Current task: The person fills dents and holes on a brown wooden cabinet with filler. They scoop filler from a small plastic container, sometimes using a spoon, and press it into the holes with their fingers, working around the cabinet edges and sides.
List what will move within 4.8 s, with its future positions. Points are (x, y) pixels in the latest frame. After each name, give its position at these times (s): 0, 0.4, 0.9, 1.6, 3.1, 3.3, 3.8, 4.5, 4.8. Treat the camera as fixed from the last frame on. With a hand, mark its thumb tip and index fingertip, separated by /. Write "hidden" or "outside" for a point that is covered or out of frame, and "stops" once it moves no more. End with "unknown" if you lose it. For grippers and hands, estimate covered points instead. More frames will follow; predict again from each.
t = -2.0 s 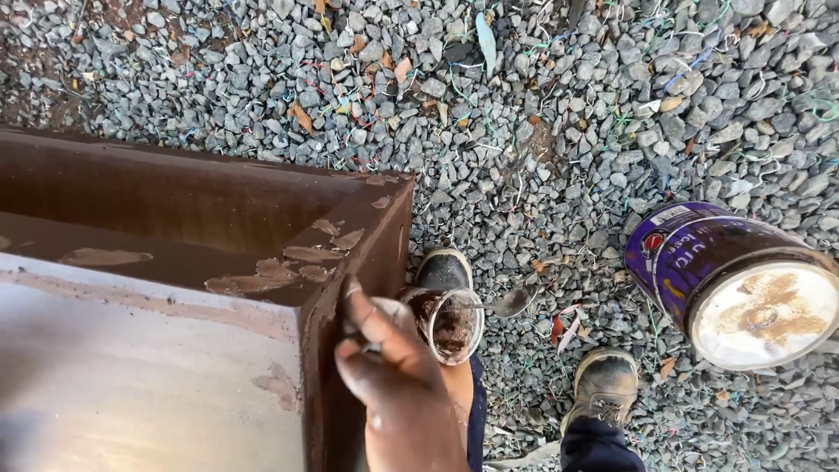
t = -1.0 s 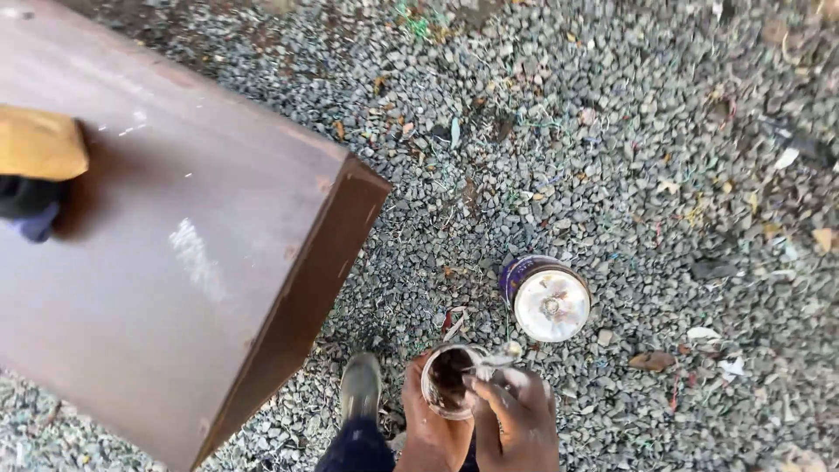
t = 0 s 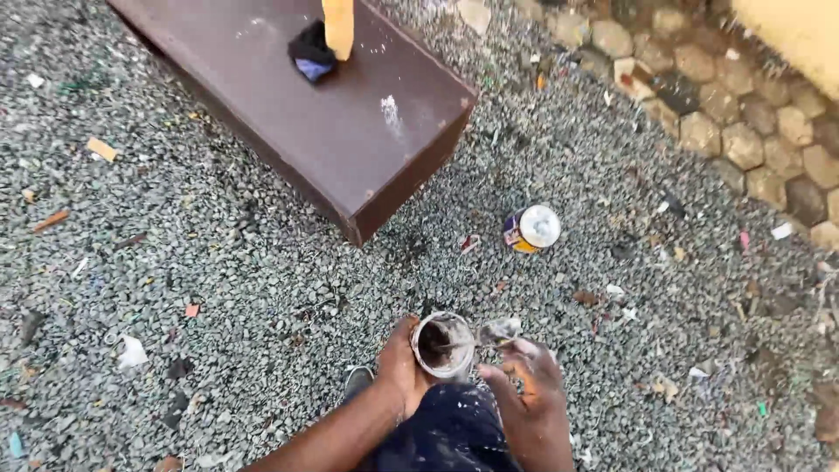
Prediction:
small clear plastic container of brown filler: (443, 345) (486, 470) outside outside (11, 165) (21, 150) (80, 115) (74, 81) (69, 142)
metal spoon: (477, 340) outside outside outside (40, 145) (58, 132) (116, 99) (113, 89) (91, 152)
left hand: (417, 318)/(433, 322) (449, 438)/(474, 447) outside outside (3, 152)/(4, 170) (13, 141)/(10, 158) (74, 104)/(66, 118) (84, 70)/(64, 71) (67, 127)/(42, 115)
right hand: (484, 368)/(502, 378) outside outside outside (28, 180)/(59, 190) (47, 170)/(61, 178) (99, 138)/(92, 150) (81, 106)/(88, 116) (70, 155)/(71, 156)

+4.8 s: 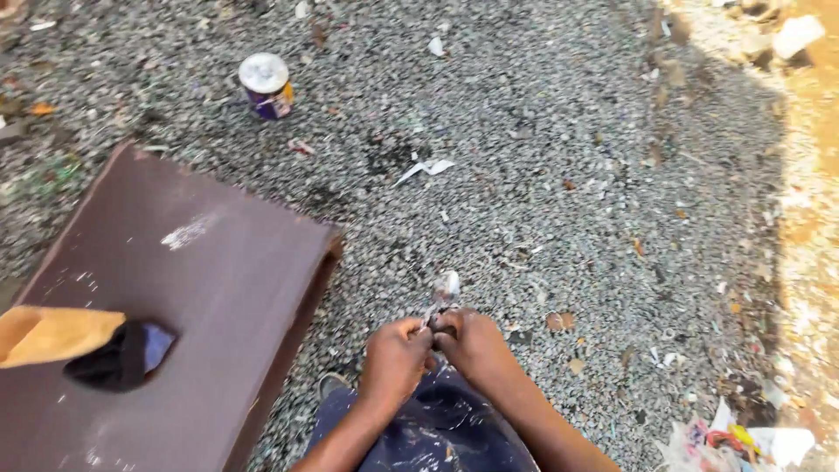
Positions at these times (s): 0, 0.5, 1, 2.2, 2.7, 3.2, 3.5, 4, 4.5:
small clear plastic container of brown filler: (437, 334) (448, 282) (382, 261) (351, 264) (351, 264) (350, 260) (352, 265) (349, 267) (344, 269)
metal spoon: (443, 296) (430, 266) (373, 253) (349, 265) (348, 265) (348, 260) (345, 263) (344, 264) (340, 267)
left hand: (428, 334)/(430, 353) (431, 287)/(435, 286) (374, 266)/(371, 268) (343, 264)/(343, 262) (343, 265)/(342, 260) (342, 259)/(341, 255) (342, 262)/(341, 258) (341, 266)/(339, 262) (336, 267)/(334, 263)
right hand: (443, 338)/(442, 340) (459, 277)/(453, 276) (384, 263)/(381, 265) (351, 253)/(350, 250) (345, 253)/(346, 251) (345, 251)/(346, 247) (345, 252)/(344, 252) stops

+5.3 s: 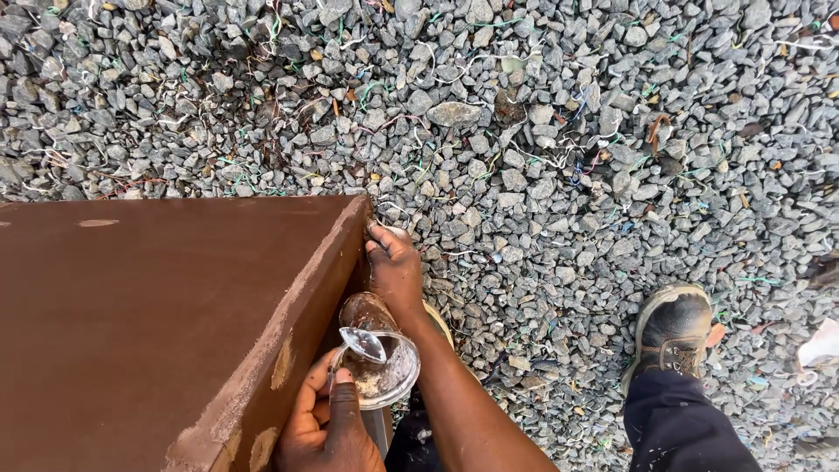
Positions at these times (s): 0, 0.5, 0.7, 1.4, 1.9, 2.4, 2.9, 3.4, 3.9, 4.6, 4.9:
small clear plastic container of brown filler: (375, 354) (399, 359) (413, 365) (390, 359) (390, 359) (388, 368) (385, 367) (374, 367) (354, 377) (368, 359) (364, 362)
metal spoon: (354, 346) (370, 354) (387, 357) (365, 343) (362, 345) (354, 356) (351, 358) (344, 364) (333, 376) (341, 360) (340, 361)
left hand: (344, 372)/(334, 350) (368, 381)/(363, 361) (382, 384)/(375, 364) (365, 377)/(356, 359) (365, 382)/(360, 364) (370, 391)/(367, 374) (366, 394)/(366, 375) (356, 393)/(355, 376) (351, 402)/(347, 382) (353, 391)/(352, 375) (349, 392)/(350, 377)
right hand: (372, 243)/(373, 224) (385, 256)/(381, 248) (392, 252)/(388, 244) (374, 239)/(372, 225) (377, 259)/(372, 245) (355, 268)/(351, 251) (357, 254)/(351, 239) (354, 254)/(353, 241) (349, 273)/(352, 248) (356, 267)/(359, 245) (359, 262)/(356, 244)

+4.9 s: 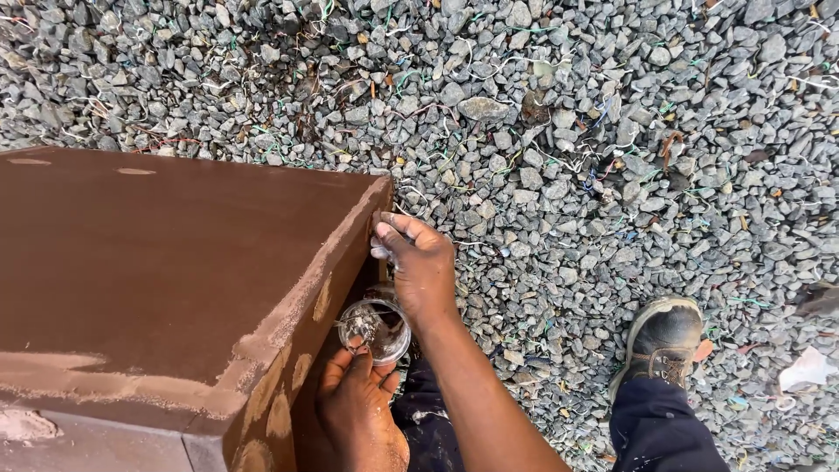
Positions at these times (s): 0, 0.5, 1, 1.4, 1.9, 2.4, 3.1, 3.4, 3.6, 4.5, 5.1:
left hand: (359, 353)/(360, 340) (363, 352)/(361, 338) (376, 354)/(375, 338) (376, 356)/(376, 342) (364, 353)/(364, 343) (368, 357)/(368, 345) (371, 348)/(372, 339) (371, 346)/(368, 337) (370, 345)/(367, 336) (356, 348)/(351, 342) (362, 347)/(358, 339)
right hand: (383, 231)/(381, 215) (377, 246)/(365, 244) (415, 244)/(406, 261) (406, 246)/(404, 239) (385, 231)/(388, 218) (387, 248)/(382, 235) (403, 237)/(404, 222) (396, 223)/(397, 213) (391, 222)/(392, 215) (396, 248)/(395, 237) (395, 237)/(394, 227)

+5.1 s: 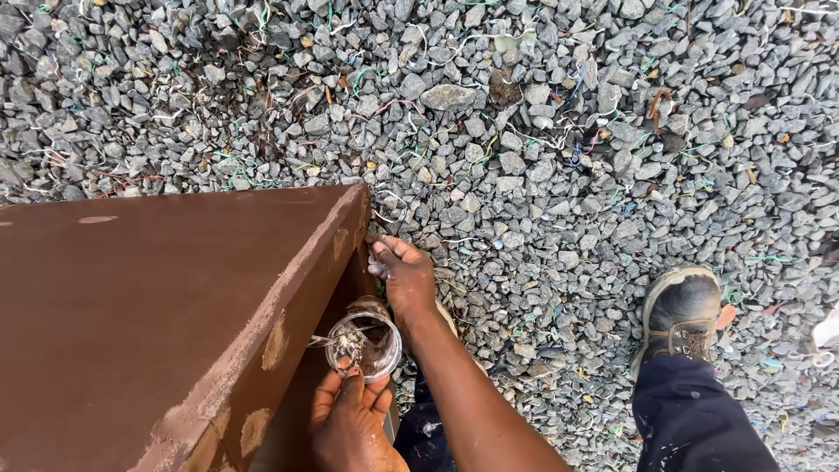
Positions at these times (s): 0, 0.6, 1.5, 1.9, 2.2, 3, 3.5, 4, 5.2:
small clear plastic container of brown filler: (364, 341) (364, 340) (362, 340) (361, 342) (367, 340) (457, 336) outside hidden hidden
metal spoon: (338, 342) (338, 341) (340, 341) (336, 342) (337, 344) (427, 313) hidden hidden hidden
left hand: (350, 374)/(346, 364) (352, 372)/(349, 360) (345, 373)/(340, 363) (347, 377)/(345, 367) (353, 375)/(349, 365) (445, 379)/(433, 369) outside unknown
right hand: (375, 248)/(373, 237) (370, 243)/(367, 241) (370, 253)/(368, 232) (383, 278)/(368, 255) (388, 260)/(377, 243) (510, 365)/(508, 346) unknown

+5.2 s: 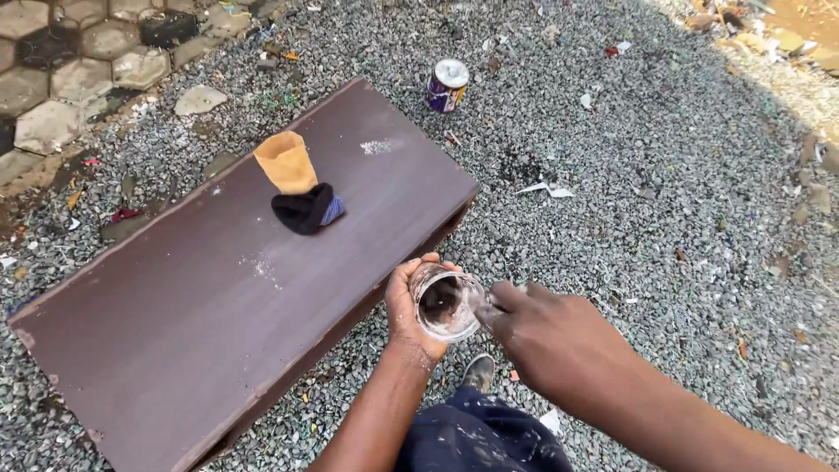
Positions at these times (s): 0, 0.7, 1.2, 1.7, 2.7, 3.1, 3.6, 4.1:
small clear plastic container of brown filler: (446, 302) (433, 298) (437, 299) (444, 325) (459, 339) (462, 324) (472, 327) (480, 312)
metal spoon: (472, 302) (451, 343) (464, 321) (463, 329) (551, 351) (496, 282) (477, 303) (484, 301)
left hand: (426, 260)/(437, 257) (393, 263)/(406, 256) (407, 272)/(417, 267) (418, 291)/(431, 288) (450, 313)/(455, 317) (453, 297)/(463, 300) (455, 296)/(468, 302) (455, 288)/(466, 300)
right hand: (506, 333)/(498, 340) (456, 338)/(445, 328) (478, 348)/(471, 327) (465, 348)/(478, 354) (465, 344)/(475, 343) (464, 339)/(476, 331) (478, 316)/(483, 320) (494, 309)/(482, 305)

